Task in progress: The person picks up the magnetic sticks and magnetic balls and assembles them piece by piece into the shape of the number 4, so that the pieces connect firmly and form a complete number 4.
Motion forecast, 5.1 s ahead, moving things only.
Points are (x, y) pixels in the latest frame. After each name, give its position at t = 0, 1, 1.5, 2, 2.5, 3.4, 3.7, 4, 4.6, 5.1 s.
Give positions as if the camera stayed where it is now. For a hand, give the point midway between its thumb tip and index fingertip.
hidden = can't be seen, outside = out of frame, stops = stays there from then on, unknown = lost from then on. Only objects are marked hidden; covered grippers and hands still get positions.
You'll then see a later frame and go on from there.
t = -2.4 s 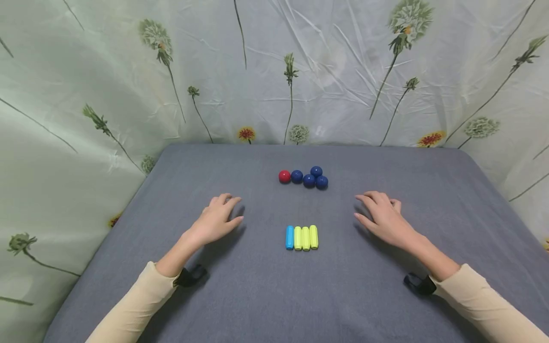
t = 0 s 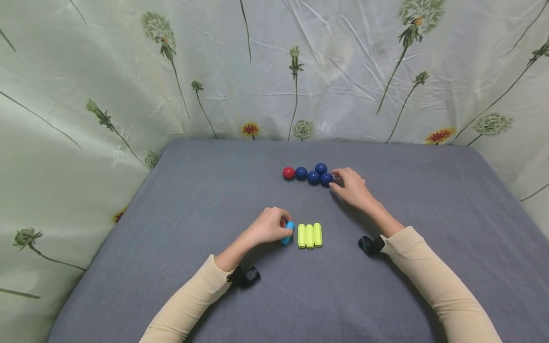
light blue magnetic stick: (287, 232) (292, 217) (297, 213) (300, 212) (305, 215) (304, 211) stops
dark blue magnetic ball: (326, 179) (326, 179) (322, 180) (309, 189) (295, 199) (288, 205) stops
left hand: (287, 230) (286, 215) (290, 213) (294, 213) (296, 211) stops
right hand: (330, 178) (326, 179) (321, 180) (306, 190) (292, 199) (285, 204) (288, 200) (299, 190) (314, 175) (312, 178)

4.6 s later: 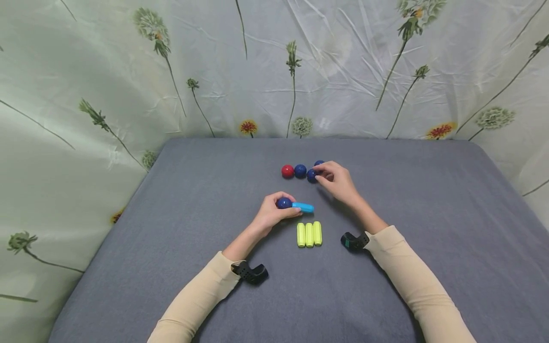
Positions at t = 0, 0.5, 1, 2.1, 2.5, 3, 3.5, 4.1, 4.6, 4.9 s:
light blue magnetic stick: (303, 207) (302, 207) (301, 206) (297, 200) (296, 199) (292, 199) (288, 201) (283, 203) stops
dark blue magnetic ball: (284, 204) (283, 204) (282, 203) (277, 200) (277, 199) (275, 192) (278, 185) (280, 186) stops
dark blue magnetic ball: (312, 175) (313, 177) (316, 182) (315, 198) (313, 199) (306, 206) (294, 215) (284, 220) stops
left hand: (296, 207) (295, 207) (294, 206) (289, 202) (288, 200) (281, 191) stops
right hand: (313, 173) (311, 176) (312, 181) (311, 196) (308, 198) (302, 206) (292, 213) (290, 219) (296, 230) (298, 238)

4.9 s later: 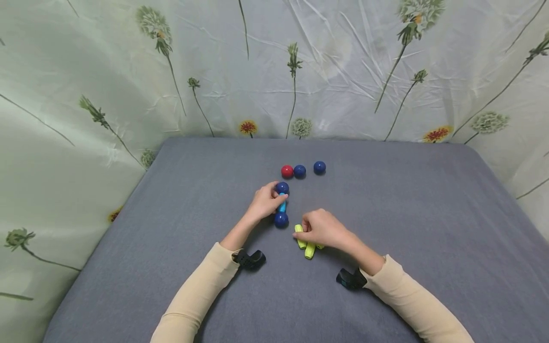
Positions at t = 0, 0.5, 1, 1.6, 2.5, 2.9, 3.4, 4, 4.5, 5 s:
dark blue magnetic ball: (319, 168) (319, 168) (319, 168) (319, 168) (319, 168) (319, 168) (319, 168) (319, 168) (322, 170) (327, 192)
yellow-green magnetic stick: (300, 236) (301, 231) (301, 222) stops
left hand: (280, 189) (281, 190) (282, 190) (281, 190) (291, 224) stops
right hand: (298, 237) (300, 235) (297, 226) (295, 226) (293, 225) (292, 224) (310, 198) (321, 166) (319, 169) (325, 192)

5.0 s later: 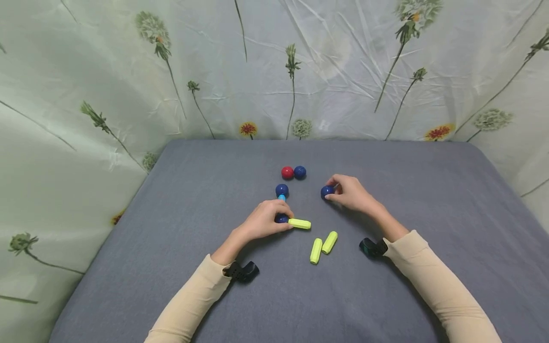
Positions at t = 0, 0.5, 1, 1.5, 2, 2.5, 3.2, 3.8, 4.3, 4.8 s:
dark blue magnetic ball: (327, 192) (324, 217) (318, 223) stops
yellow-green magnetic stick: (329, 242) (329, 242) (329, 242) (329, 242) (329, 242) (329, 242) (331, 242) (337, 224) (323, 206) (318, 207)
right hand: (325, 192) (319, 217) (313, 226) (314, 222) (313, 221) (316, 222) (330, 246) (333, 226) (317, 205) (314, 205)

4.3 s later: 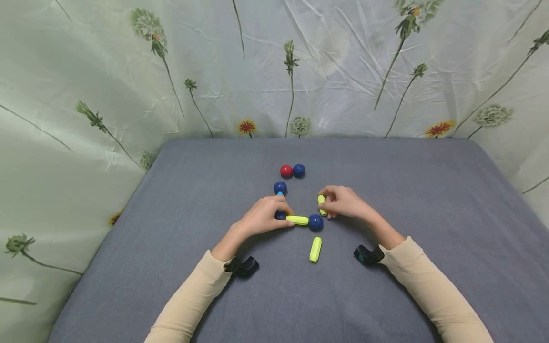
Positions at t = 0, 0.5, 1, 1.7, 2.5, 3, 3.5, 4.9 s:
dark blue magnetic ball: (298, 171) (298, 171) (298, 171) (298, 171) (298, 171) (298, 171) (298, 171) (315, 182)
left hand: (291, 222) (292, 222) (291, 222) (291, 222) (301, 224) (301, 225) (300, 224) (307, 224)
right hand: (317, 203) (313, 204) (315, 199) (313, 199) (313, 197) (317, 187) (306, 169) (310, 181)

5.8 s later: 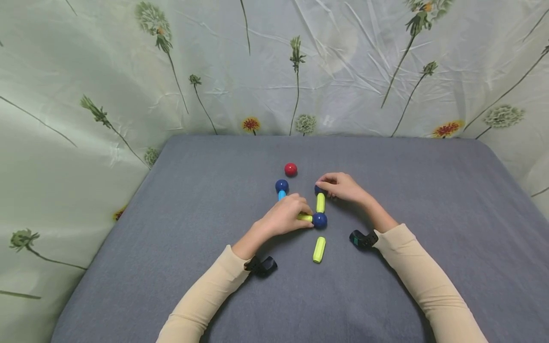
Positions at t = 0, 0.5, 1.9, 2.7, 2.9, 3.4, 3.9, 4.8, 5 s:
right hand: (315, 185) (317, 183) (322, 251) (321, 241) (322, 241) (325, 240) (320, 200) (291, 167) (287, 168)

